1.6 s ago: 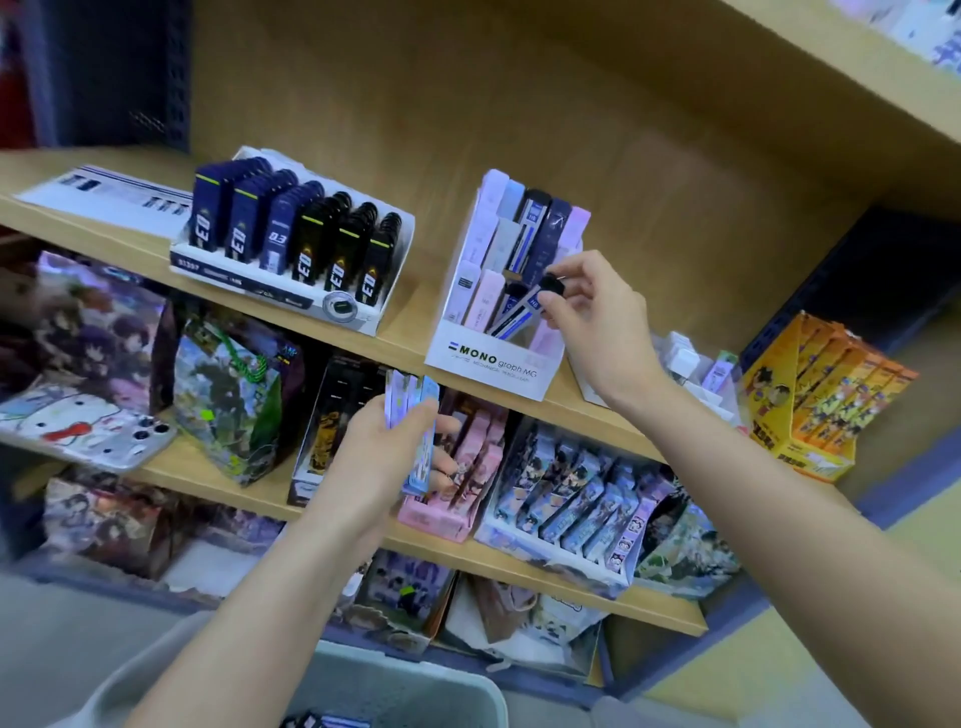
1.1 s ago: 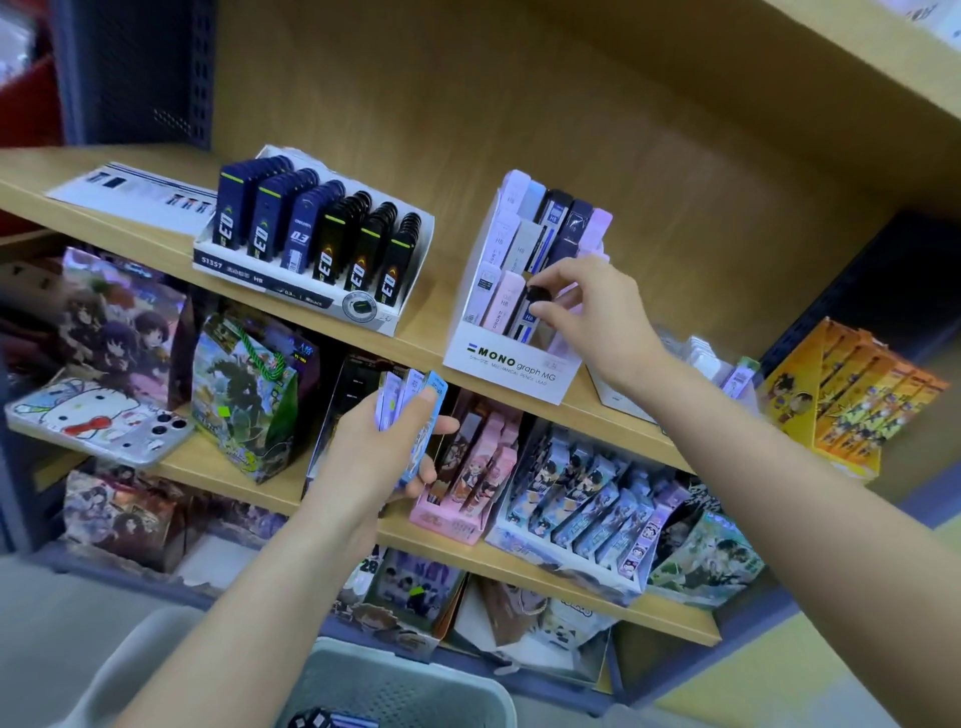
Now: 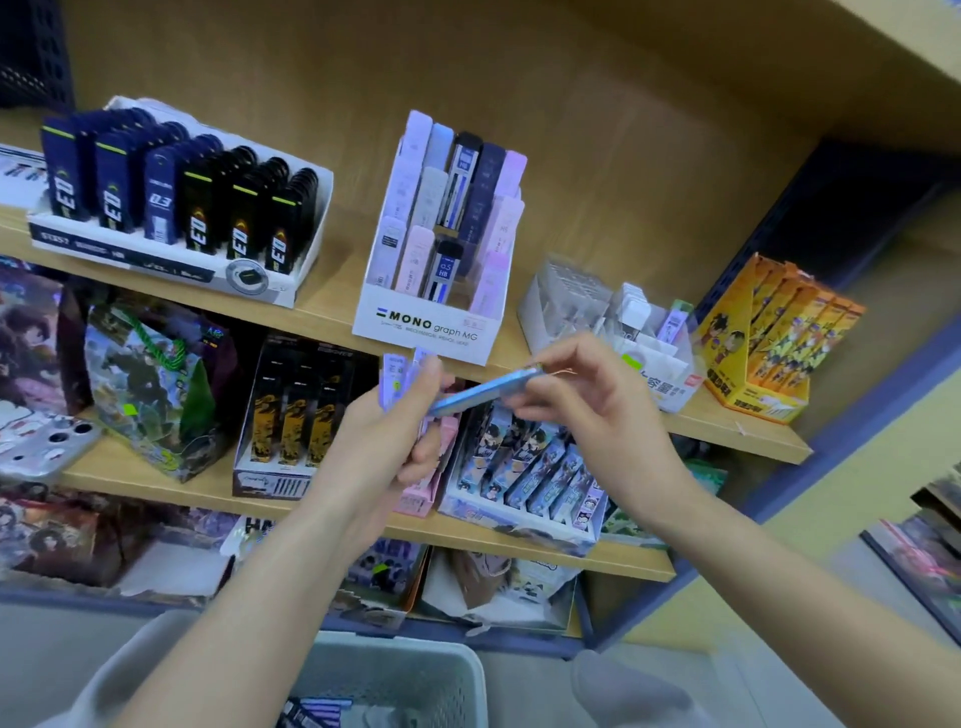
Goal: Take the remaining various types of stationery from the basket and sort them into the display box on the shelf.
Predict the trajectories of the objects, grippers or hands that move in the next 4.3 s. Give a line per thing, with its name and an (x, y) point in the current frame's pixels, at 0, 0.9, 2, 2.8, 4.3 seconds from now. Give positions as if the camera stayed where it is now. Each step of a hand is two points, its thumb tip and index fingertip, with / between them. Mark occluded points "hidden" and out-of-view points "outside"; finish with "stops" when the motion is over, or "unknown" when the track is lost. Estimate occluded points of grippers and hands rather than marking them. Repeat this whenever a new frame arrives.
light blue lead case with green cap: (483, 393) (692, 342) (681, 329) (699, 343) hidden
purple lead case with white label: (417, 378) (544, 413) (572, 452) (583, 427) (676, 336)
purple lead case with white label: (392, 384) (529, 412) (545, 443) (537, 433) (550, 449)
left hand: (440, 363)/(453, 396) (557, 418)/(551, 421) (582, 432)/(589, 438) (593, 432)/(593, 427) (555, 432)/(569, 443)
right hand: (529, 377)/(527, 378) (733, 332)/(747, 323) (704, 306)/(695, 296) (624, 404)/(615, 399) (701, 304)/(694, 290)

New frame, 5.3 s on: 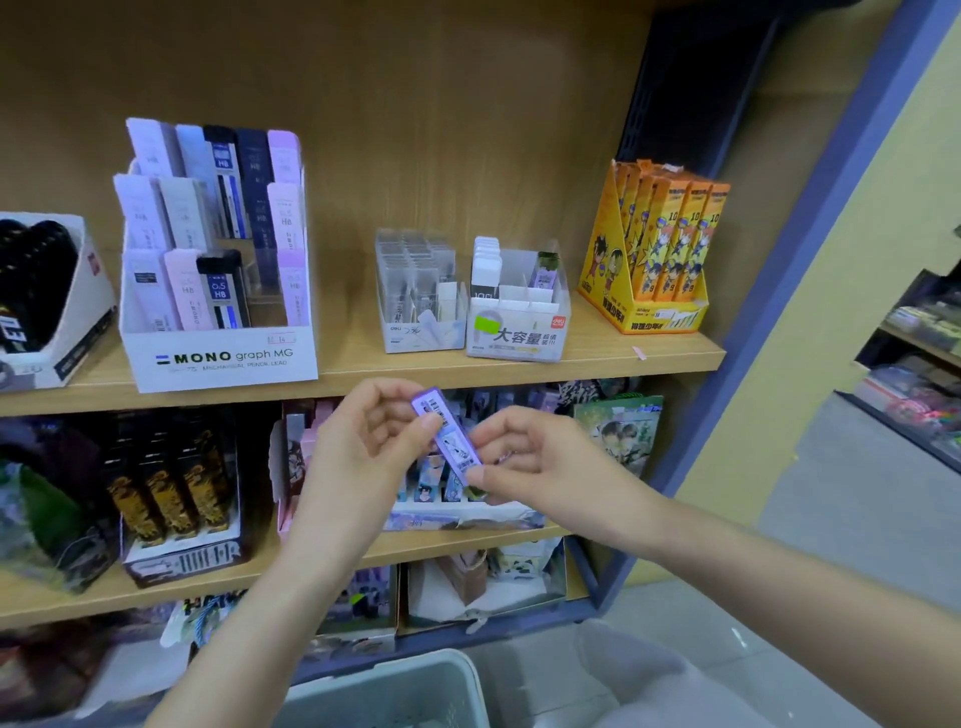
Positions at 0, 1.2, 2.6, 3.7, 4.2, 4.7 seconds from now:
purple lead case with white label: (447, 435) (544, 269) (529, 280) stops
pale green plastic basket: (386, 699) (386, 699) (386, 699) outside outside outside
left hand: (437, 417)/(432, 397) (442, 289)/(442, 259) (247, 707)/(247, 684) outside outside/(218, 727) outside
right hand: (460, 472)/(462, 450) (545, 241)/(544, 239) (462, 662)/(445, 636) outside outside outside

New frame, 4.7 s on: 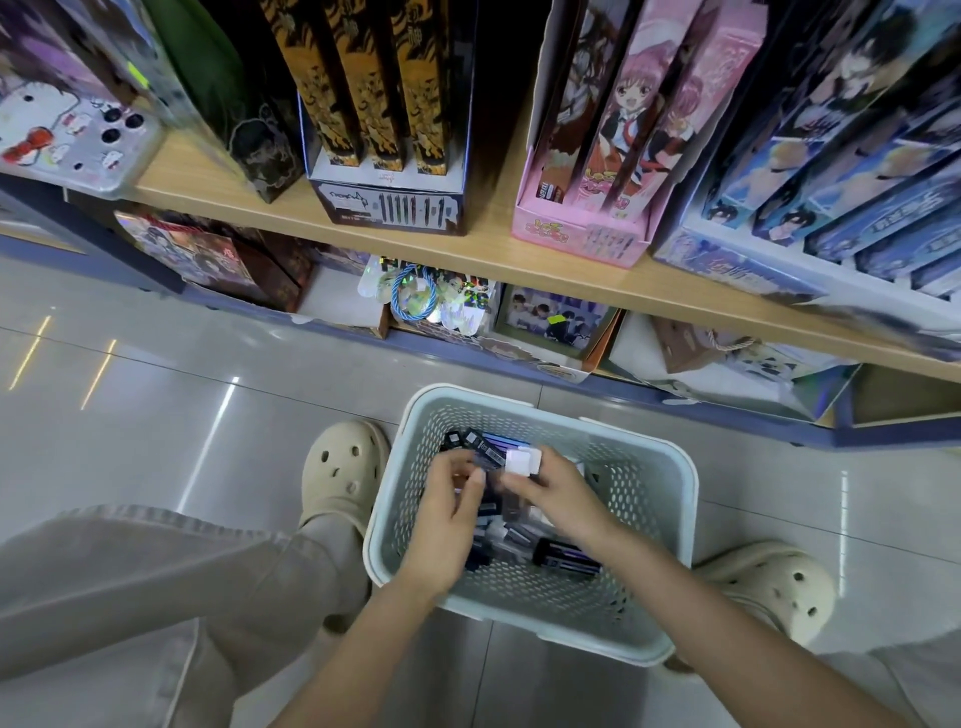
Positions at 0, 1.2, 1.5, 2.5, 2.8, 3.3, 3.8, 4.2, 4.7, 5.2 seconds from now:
gray lead case with white cap: (512, 465) (469, 488) (464, 493) (459, 478) (448, 468) hidden hidden hidden hidden hidden
gray lead case with white cap: (520, 459) (455, 482) (451, 487) (447, 459) (433, 404) hidden hidden hidden hidden hidden
black-capped striped MONO lead case: (568, 560) (550, 550) (551, 543) (536, 522) (685, 561) hidden hidden hidden hidden hidden
black-capped striped MONO lead case: hidden hidden hidden (506, 485) (528, 448) hidden hidden hidden hidden hidden
left hand: (477, 468)/(485, 454) (474, 484)/(480, 478) (468, 489)/(476, 480) (492, 461)/(516, 443) (513, 411)/(538, 376) unknown
right hand: (498, 475)/(504, 462) (550, 561)/(547, 535) (555, 558)/(546, 526) (499, 489)/(508, 483) (624, 432)/(664, 489) unknown

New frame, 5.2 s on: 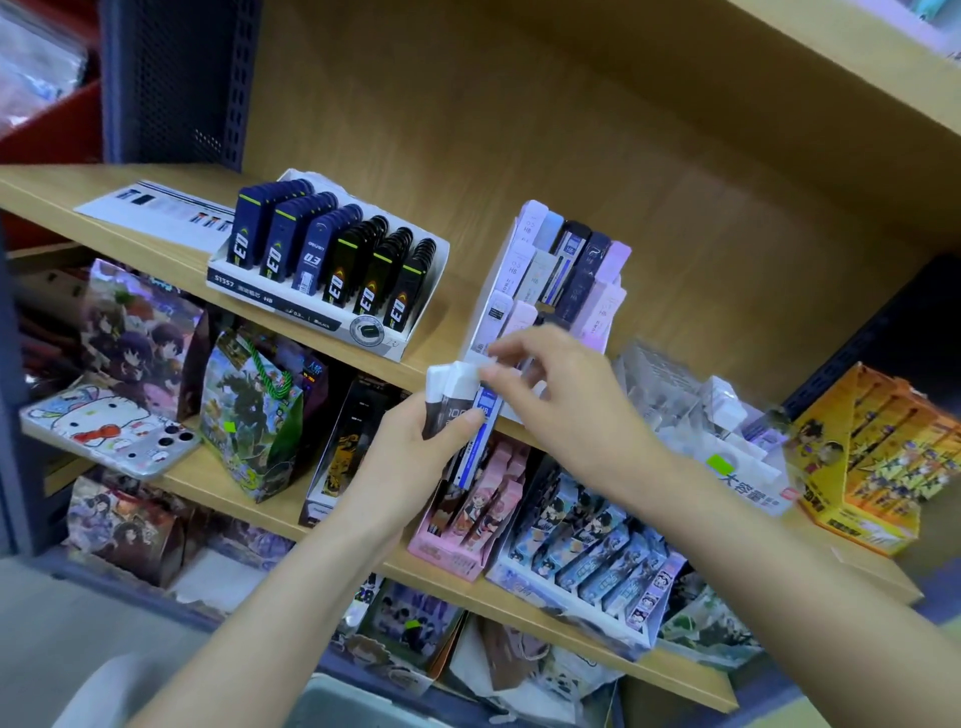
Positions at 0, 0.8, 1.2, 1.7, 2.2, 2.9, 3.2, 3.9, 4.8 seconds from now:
gray lead case with white cap: (456, 399) (457, 428) (480, 424) (514, 443) (692, 377) (732, 425) (728, 422) (761, 437) hidden
gray lead case with white cap: (435, 401) (440, 415) (454, 410) (480, 424) (498, 433) (572, 476) (579, 485) (609, 533) (725, 415)
black-capped striped MONO lead case: (476, 435) (575, 347) (564, 354) stops
left hand: (480, 401)/(495, 380) (458, 420)/(460, 418) (486, 410)/(486, 406) (515, 426)/(520, 410) (509, 424)/(522, 436) (586, 475)/(595, 485) (586, 484)/(597, 494) (609, 541)/(617, 540) (685, 419)/(698, 385)
right hand: (482, 361)/(480, 355) (586, 324)/(580, 307) (571, 338)/(561, 315) (525, 401)/(520, 414) (723, 349)/(704, 353) (731, 419)/(733, 412) (734, 411)/(733, 400) (637, 534)/(627, 528) (735, 414)/(731, 402)

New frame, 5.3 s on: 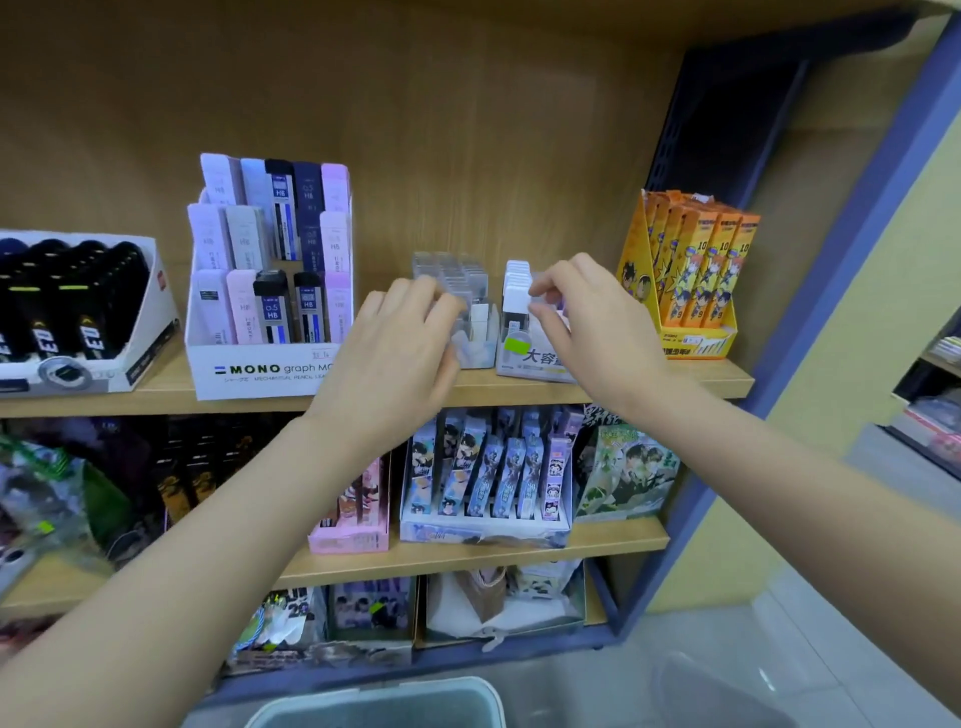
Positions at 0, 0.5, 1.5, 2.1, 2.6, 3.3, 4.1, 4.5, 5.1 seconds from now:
pale green plastic basket: (378, 708) (378, 708) outside outside stops
bunch of long black lead cases: hidden outside outside outside outside outside outside outside (322, 652)
light blue lead case with green cap: hidden hidden hidden hidden hidden hidden outside outside (472, 530)
purple lead case with green cap: hidden hidden hidden hidden hidden hidden outside outside (370, 627)
bunch of purple lead cases: hidden hidden hidden hidden outside outside outside outside (365, 636)
left hand: (440, 341)/(448, 315) (291, 689)/(289, 674) outside outside outside outside outside outside (368, 578)/(386, 584)
right hand: (533, 294)/(533, 281) (441, 621)/(446, 626) outside outside outside outside outside outside (479, 509)/(486, 481)

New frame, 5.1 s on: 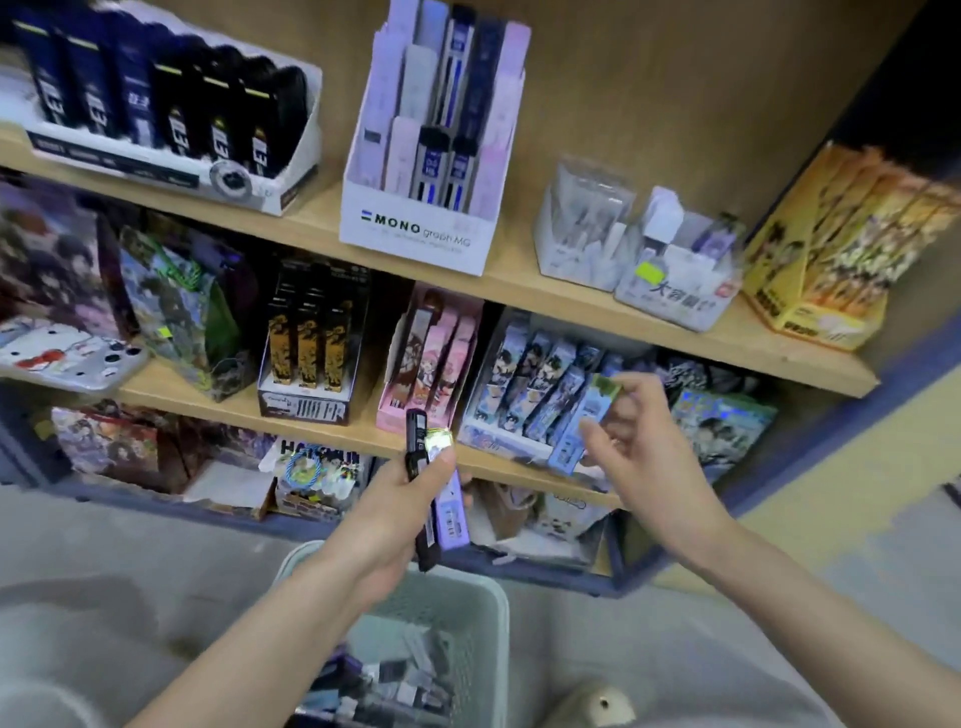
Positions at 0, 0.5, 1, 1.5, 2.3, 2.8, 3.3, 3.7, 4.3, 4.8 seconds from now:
bunch of long black lead cases: (420, 488) (496, 417) (504, 417) (507, 440) (483, 435) (471, 418) (468, 415) (475, 417) (470, 415) (458, 417)
light blue lead case with green cap: (584, 425) (745, 199) (722, 229) (723, 227) (723, 227) (723, 227) hidden hidden hidden hidden
purple lead case with green cap: (446, 489) (523, 403) (530, 405) (531, 411) (529, 404) (659, 286) (747, 214) (718, 238) (721, 228) hidden
bunch of purple lead cases: (440, 495) (517, 408) (524, 409) (524, 417) (512, 419) (502, 402) (501, 398) (506, 401) (502, 399) (491, 401)
left hand: (456, 447)/(464, 459) (544, 358)/(543, 375) (547, 362)/(548, 382) (547, 370)/(539, 406) (519, 365)/(517, 404) (516, 376)/(526, 391) (514, 369)/(517, 385) (520, 375)/(529, 389) (520, 371)/(524, 387) (507, 374)/(511, 388)
right hand: (577, 416)/(597, 389) (769, 171)/(770, 167) (741, 218)/(740, 207) (736, 230)/(748, 204) (528, 418)/(527, 427) (633, 319)/(631, 316) (763, 181)/(761, 191) (727, 219)/(733, 195) (748, 211)/(749, 191) (674, 200)/(668, 207)

